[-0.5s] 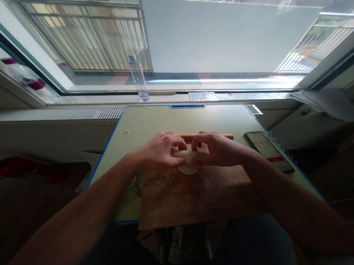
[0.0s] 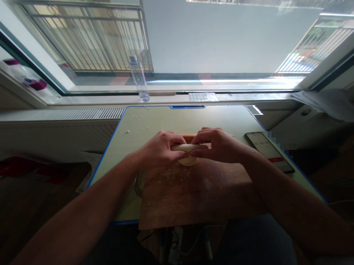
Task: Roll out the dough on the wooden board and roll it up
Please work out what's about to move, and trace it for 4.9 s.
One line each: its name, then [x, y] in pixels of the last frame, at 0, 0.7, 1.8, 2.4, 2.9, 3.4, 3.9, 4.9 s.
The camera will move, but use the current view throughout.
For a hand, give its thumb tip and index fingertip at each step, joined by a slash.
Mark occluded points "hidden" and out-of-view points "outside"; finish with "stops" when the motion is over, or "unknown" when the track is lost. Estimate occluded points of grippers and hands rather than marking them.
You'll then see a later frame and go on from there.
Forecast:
pale dough piece: [189, 150] [191, 132] [190, 138] [190, 139] [191, 140] [208, 169] [202, 179] [195, 173]
left hand: [187, 155]/[186, 153] [189, 139]/[187, 127] [189, 148]/[186, 141] [187, 148]/[185, 142] [188, 149]/[186, 143] [208, 178]/[201, 163] [205, 198]/[195, 187] [194, 184]/[190, 175]
right hand: [192, 154]/[194, 150] [194, 137]/[194, 132] [192, 147]/[193, 141] [193, 147]/[195, 144] [195, 148]/[198, 144] [223, 187]/[215, 178] [208, 173]/[208, 171] [203, 169]/[199, 164]

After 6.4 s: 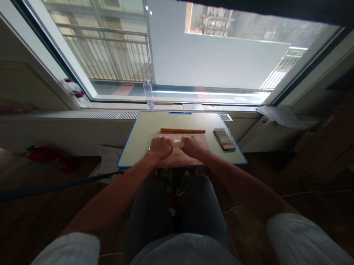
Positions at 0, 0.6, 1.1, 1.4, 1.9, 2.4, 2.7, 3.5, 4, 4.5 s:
left hand: [172, 144]/[171, 145] [174, 145]/[173, 146] [174, 145]/[173, 147] [176, 148]/[175, 145] [181, 152]/[180, 148] [174, 149]/[178, 144] [176, 147]/[175, 147] [176, 146]/[175, 145] stops
right hand: [182, 146]/[182, 145] [181, 147]/[183, 148] [179, 148]/[182, 148] [178, 147]/[182, 147] [178, 157]/[182, 153] [176, 151]/[180, 152] [179, 150]/[177, 146] [179, 149]/[180, 148] [180, 146]/[182, 147] [181, 141]/[181, 140]

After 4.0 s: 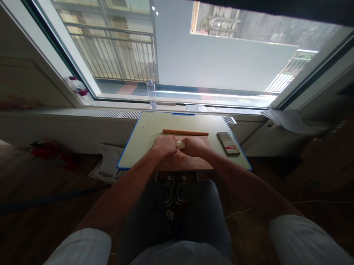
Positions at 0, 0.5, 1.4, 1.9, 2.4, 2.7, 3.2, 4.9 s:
pale dough piece: [180, 145] [178, 143] [176, 143] [181, 146] [179, 149] [185, 150] [187, 154] [184, 144]
wooden rolling pin: [185, 133] [185, 133] [185, 133] [184, 131] [187, 137] [195, 141] [189, 142] [187, 148]
left hand: [176, 147]/[176, 146] [178, 147]/[176, 145] [176, 147]/[170, 145] [183, 153]/[179, 145] [180, 152]/[177, 149] [183, 154]/[184, 148] [188, 158]/[187, 152] [178, 139]/[178, 137]
right hand: [182, 149]/[184, 150] [183, 143]/[183, 142] [184, 137]/[181, 134] [187, 133]/[188, 131] [193, 141]/[193, 140] [197, 145]/[198, 145] [194, 147]/[194, 145] [198, 142]/[199, 137]

